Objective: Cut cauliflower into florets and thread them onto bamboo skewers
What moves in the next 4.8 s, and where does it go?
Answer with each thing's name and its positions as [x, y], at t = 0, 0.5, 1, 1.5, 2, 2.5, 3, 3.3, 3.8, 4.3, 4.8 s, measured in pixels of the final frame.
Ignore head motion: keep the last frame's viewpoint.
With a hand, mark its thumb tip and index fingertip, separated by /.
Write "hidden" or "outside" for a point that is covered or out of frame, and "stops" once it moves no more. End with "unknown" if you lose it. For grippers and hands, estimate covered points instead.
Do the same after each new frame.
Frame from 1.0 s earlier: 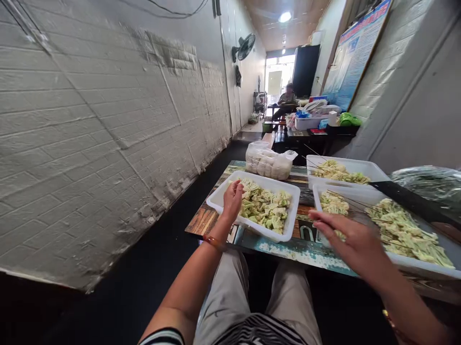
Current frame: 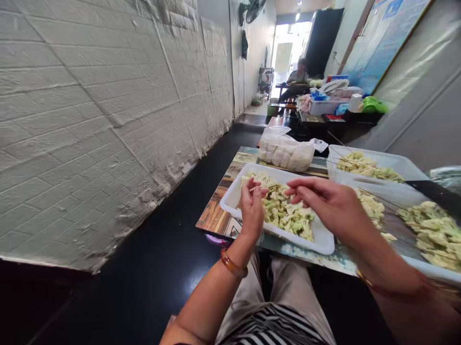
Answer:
bamboo skewer with cauliflower florets: hidden [267, 185] [270, 167] [289, 180] [282, 190] [277, 192] [282, 187] [287, 187] [289, 184] stops
left hand: [258, 188]/[255, 180] [247, 175]/[245, 172] [248, 178]/[244, 175] [261, 174]/[268, 174] [257, 176]/[261, 179] [258, 180]/[257, 174] [253, 180]/[252, 178] [263, 182]/[264, 179] [288, 191]/[288, 189] [292, 184]/[289, 186] [298, 187]/[292, 191]

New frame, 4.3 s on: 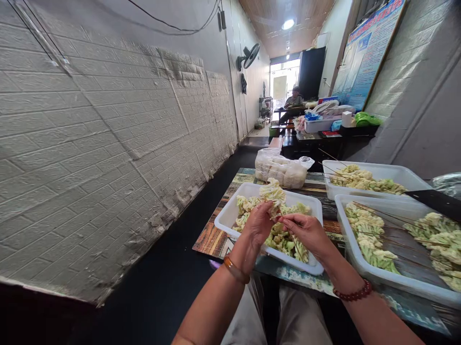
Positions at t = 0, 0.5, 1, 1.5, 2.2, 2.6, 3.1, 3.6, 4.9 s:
bamboo skewer with cauliflower florets: [274, 199] [274, 199] [272, 197] [276, 198] [260, 182] [244, 165] [263, 175] [275, 190] [267, 195]
left hand: [274, 202]/[273, 204] [280, 204]/[277, 209] [281, 209]/[278, 208] [284, 207]/[281, 207] [265, 187]/[260, 189] [244, 167]/[240, 168] [266, 179]/[261, 182] [275, 194]/[274, 195] [265, 194]/[260, 191]
right hand: [282, 220]/[277, 222] [284, 219]/[280, 223] [283, 215]/[281, 216] [281, 215]/[280, 215] [278, 215]/[281, 224] [277, 218]/[280, 227] [289, 205]/[280, 205] [282, 210]/[278, 216] [273, 215]/[271, 214]

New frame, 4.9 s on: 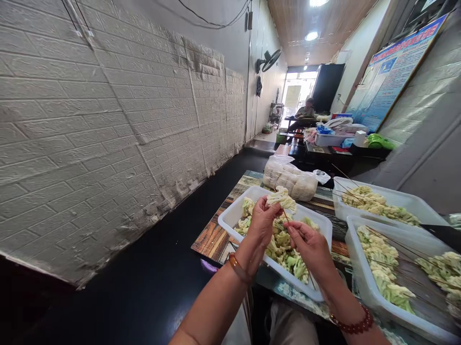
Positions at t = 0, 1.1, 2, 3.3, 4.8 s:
left hand: [282, 204]/[275, 199] [276, 203]/[273, 197] [287, 211]/[279, 206] [288, 212]/[286, 209] [293, 222]/[287, 224]
right hand: [288, 227]/[283, 225] [286, 228]/[282, 228] [289, 226]/[284, 227] [294, 224]/[286, 228] [296, 214]/[287, 215]

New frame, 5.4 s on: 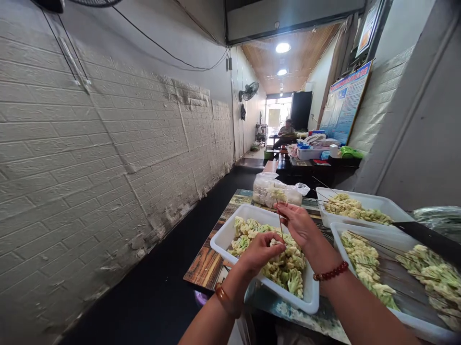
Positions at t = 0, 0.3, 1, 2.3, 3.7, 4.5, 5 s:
bamboo skewer with cauliflower florets: [277, 200] [313, 167] [278, 230] [272, 234] [280, 233] [288, 224] [281, 238]
left hand: [288, 248]/[284, 250] [296, 266]/[293, 264] [262, 215]/[270, 221] [272, 227]/[269, 233] [263, 223]/[265, 224] [274, 232]/[272, 228] [265, 227]/[263, 224]
right hand: [275, 205]/[276, 208] [301, 173]/[302, 177] [282, 236]/[280, 239] [274, 243]/[274, 252] [278, 239]/[278, 241] [286, 233]/[283, 233] [283, 247]/[278, 249]

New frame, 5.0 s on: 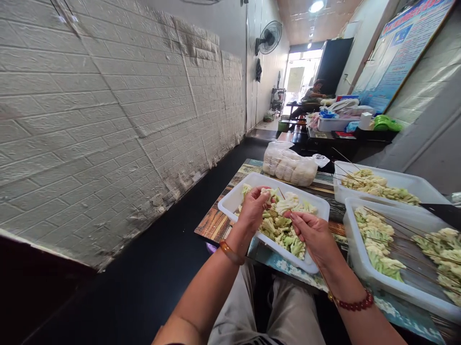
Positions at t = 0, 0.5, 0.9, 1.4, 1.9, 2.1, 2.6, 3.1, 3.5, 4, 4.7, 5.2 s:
bamboo skewer with cauliflower florets: [288, 205] [281, 212] stops
left hand: [272, 193]/[270, 190] [269, 192]/[267, 190] [270, 192]/[267, 190] [270, 192]/[267, 190] [272, 193]/[269, 191] [274, 194]/[270, 191] [273, 195]/[273, 192] [278, 199]/[275, 197] [274, 195]/[272, 195] [272, 193]/[270, 196] [272, 194]/[270, 197] [276, 198]/[274, 200]
right hand: [290, 214]/[283, 215] [284, 221]/[279, 223] [284, 221]/[279, 223] stops

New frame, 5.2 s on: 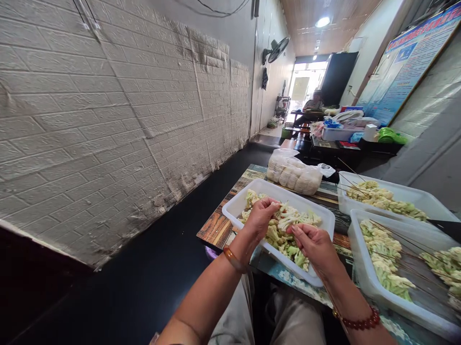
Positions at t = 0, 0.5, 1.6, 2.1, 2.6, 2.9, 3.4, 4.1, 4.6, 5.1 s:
bamboo skewer with cauliflower florets: [289, 218] [289, 217] [290, 213] [288, 209] [302, 206] [295, 207] [294, 210] [288, 208] [287, 207] [290, 212]
left hand: [282, 205]/[280, 207] [282, 202]/[284, 202] [286, 204]/[279, 206] [269, 188]/[276, 194] [266, 190]/[274, 196] [281, 199]/[285, 205] [287, 206]/[286, 207] [284, 201]/[280, 204] [288, 204]/[285, 208] [285, 200]/[285, 203]
right hand: [291, 226]/[286, 235] [290, 226]/[287, 234] [294, 224]/[293, 234] [294, 222]/[290, 226] [303, 220]/[295, 224] [298, 221]/[291, 226] [296, 223]/[290, 230] [292, 223]/[287, 233] [292, 223]/[288, 233] [293, 221]/[300, 240]

